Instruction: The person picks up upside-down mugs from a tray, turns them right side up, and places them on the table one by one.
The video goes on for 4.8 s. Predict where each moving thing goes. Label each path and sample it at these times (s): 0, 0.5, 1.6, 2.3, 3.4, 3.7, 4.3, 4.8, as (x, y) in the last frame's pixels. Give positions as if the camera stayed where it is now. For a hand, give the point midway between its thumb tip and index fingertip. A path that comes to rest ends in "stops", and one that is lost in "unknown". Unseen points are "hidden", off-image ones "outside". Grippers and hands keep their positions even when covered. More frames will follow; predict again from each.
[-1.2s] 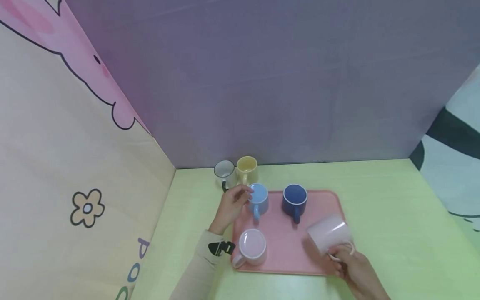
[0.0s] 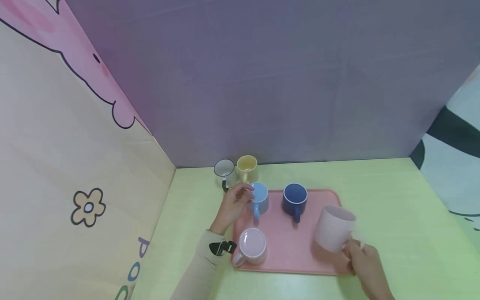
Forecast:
pink mug: (335, 227) (334, 220) (319, 205) (312, 203) (315, 200) (312, 198) (310, 196) (302, 186)
left hand: (253, 192) (259, 194) (298, 214) (320, 216) (326, 221) (322, 218) (316, 212) (307, 203)
right hand: (347, 251) (349, 241) (337, 231) (326, 222) (324, 224) (321, 225) (323, 223) (328, 225)

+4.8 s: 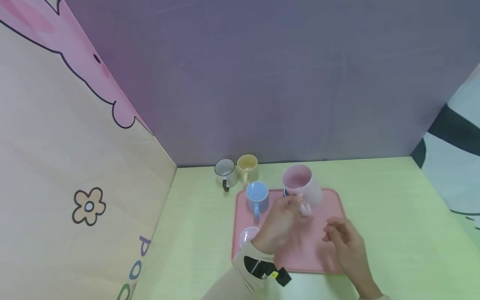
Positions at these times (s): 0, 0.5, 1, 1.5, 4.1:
pink mug: (301, 186) (284, 163) (278, 155) (276, 158) hidden
left hand: (306, 203) (290, 178) (283, 163) (281, 163) unknown
right hand: (328, 225) (335, 231) (332, 235) (330, 237) unknown

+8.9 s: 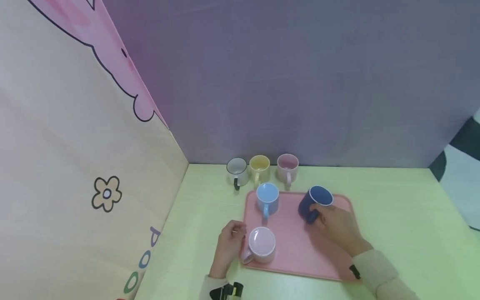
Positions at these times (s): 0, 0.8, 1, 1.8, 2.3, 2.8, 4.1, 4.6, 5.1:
dark blue mug: (315, 203) (323, 209) (326, 209) (332, 200) (341, 196) (338, 198) (327, 201) (325, 202) (324, 203)
left hand: (247, 226) (247, 218) (250, 215) (277, 207) (291, 209) (306, 211) (315, 213) (316, 216) (319, 217)
right hand: (315, 214) (329, 213) (332, 212) (335, 223) (339, 222) (337, 225) (327, 227) (326, 230) (323, 228)

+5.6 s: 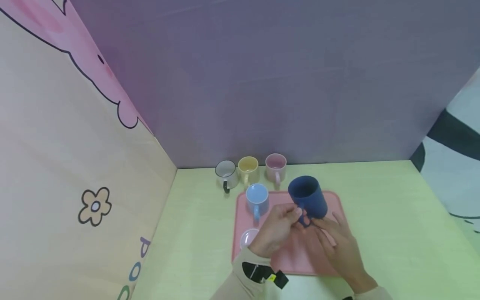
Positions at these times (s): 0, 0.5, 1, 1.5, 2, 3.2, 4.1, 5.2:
dark blue mug: (308, 197) (305, 193) (306, 182) (307, 172) (303, 166) (300, 170) stops
left hand: (306, 213) (304, 210) (305, 198) (308, 185) (304, 179) (302, 180) (299, 173) (229, 221)
right hand: (314, 225) (322, 229) (319, 231) (317, 235) (315, 237) (315, 240) (309, 238) (263, 212)

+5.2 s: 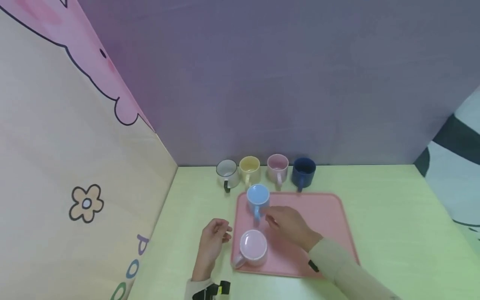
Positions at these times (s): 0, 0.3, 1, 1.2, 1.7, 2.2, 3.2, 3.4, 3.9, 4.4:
light blue mug: (259, 200) (259, 200) (258, 198) (257, 197) (259, 196) (264, 194) (269, 195) (270, 194) (274, 193) hidden
left hand: (228, 223) (224, 227) (221, 228) (221, 229) (221, 230) (222, 231) (229, 222) (234, 217) (247, 205) unknown
right hand: (264, 215) (255, 218) (256, 212) (254, 211) (256, 211) (263, 207) (275, 205) (277, 204) (281, 205) unknown

